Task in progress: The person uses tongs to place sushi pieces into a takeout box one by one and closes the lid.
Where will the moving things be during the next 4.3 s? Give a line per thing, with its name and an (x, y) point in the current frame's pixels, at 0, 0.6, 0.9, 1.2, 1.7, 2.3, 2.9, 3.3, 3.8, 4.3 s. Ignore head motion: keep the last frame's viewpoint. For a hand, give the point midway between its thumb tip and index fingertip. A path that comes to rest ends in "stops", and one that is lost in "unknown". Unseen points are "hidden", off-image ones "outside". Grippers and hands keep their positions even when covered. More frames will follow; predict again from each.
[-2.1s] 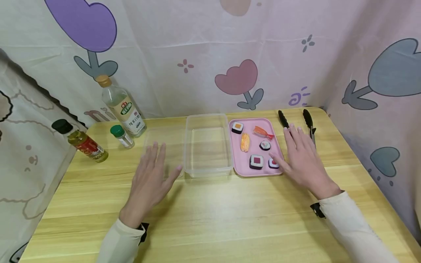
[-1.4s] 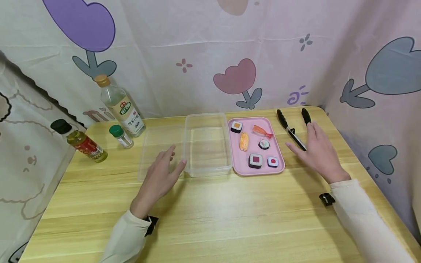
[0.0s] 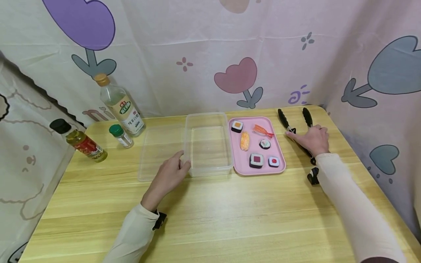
black and steel tongs: (300, 131) (300, 131) (299, 130) (300, 129) (302, 128) (301, 133) (290, 137) (284, 138) (280, 136) (280, 136)
right hand: (299, 133) (298, 134) (298, 133) (299, 131) (304, 128) (301, 137) (294, 139) (286, 140) (282, 139) (280, 140)

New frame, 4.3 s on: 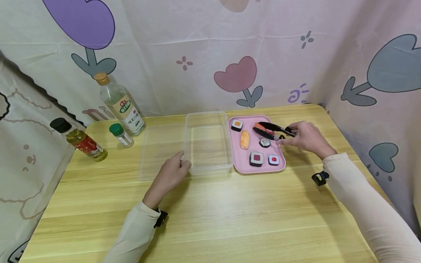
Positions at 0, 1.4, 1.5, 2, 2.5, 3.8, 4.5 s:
black and steel tongs: (280, 134) (264, 113) (259, 111) (235, 113) (220, 121) (211, 129) (215, 123)
red shrimp nigiri: (262, 129) (243, 106) (237, 104) (213, 109) (202, 121) (197, 130) (200, 132)
right hand: (280, 139) (266, 115) (261, 113) (237, 114) (223, 127) (212, 131) (217, 128)

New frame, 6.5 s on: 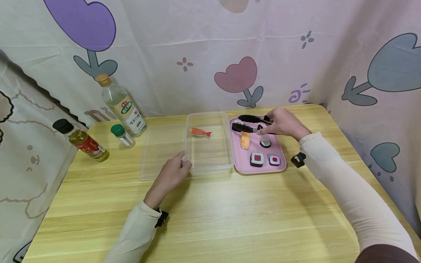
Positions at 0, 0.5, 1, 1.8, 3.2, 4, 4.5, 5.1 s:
black and steel tongs: (257, 125) (255, 126) (254, 126) (258, 123) (240, 119) (220, 130) (213, 135) (213, 138)
square maki with orange center: (237, 126) (239, 126) (239, 124) (240, 120) (217, 116) (200, 131) (195, 138) (196, 142)
right hand: (261, 130) (259, 131) (258, 131) (260, 127) (246, 125) (223, 135) (215, 140) (216, 143)

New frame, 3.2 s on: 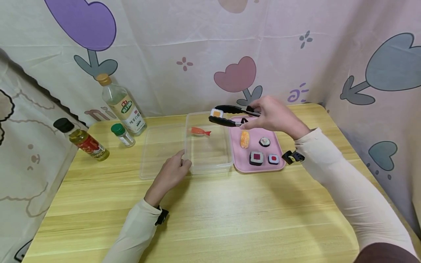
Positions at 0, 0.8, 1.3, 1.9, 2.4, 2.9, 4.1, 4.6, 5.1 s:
black and steel tongs: (239, 118) (220, 129) (213, 134) (213, 137) (213, 138) (213, 138) (258, 128) (279, 138) (284, 144)
square maki with orange center: (216, 115) (200, 130) (195, 137) (196, 141) stops
right hand: (245, 124) (223, 134) (215, 139) (215, 142) (216, 142) (217, 142) (260, 132) (281, 142) (287, 150)

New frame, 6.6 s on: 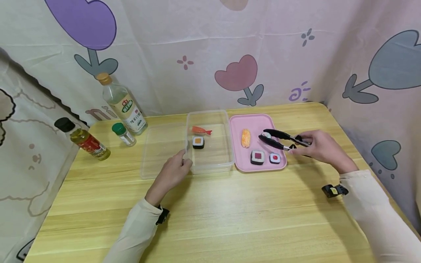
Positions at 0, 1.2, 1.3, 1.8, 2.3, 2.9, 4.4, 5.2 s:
black and steel tongs: (287, 143) (248, 123) (243, 124) (222, 136) (216, 144) (215, 149) (244, 129) (267, 135)
round maki with pale center: (266, 137) (225, 120) (220, 123) (201, 139) (199, 151) (198, 156) stops
right hand: (291, 145) (250, 128) (245, 129) (225, 140) (216, 147) (214, 152) (245, 131) (269, 140)

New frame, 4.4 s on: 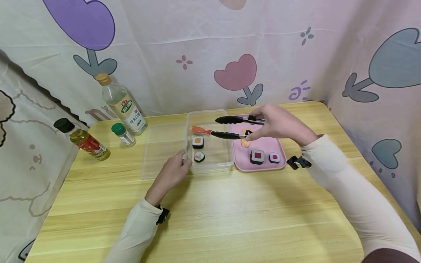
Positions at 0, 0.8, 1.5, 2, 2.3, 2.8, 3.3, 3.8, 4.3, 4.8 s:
black and steel tongs: (243, 129) (266, 135) (266, 140) (267, 140) (268, 140) (269, 139) (271, 137) (274, 127) (269, 122) (257, 124)
orange salmon nigiri: (245, 140) (245, 140) (245, 140) (246, 136) (246, 134) (245, 132) (246, 129) (247, 119) (238, 114) (225, 119)
right hand: (245, 131) (269, 139) (267, 144) (268, 146) (270, 145) (272, 146) (274, 143) (278, 134) (273, 128) (260, 129)

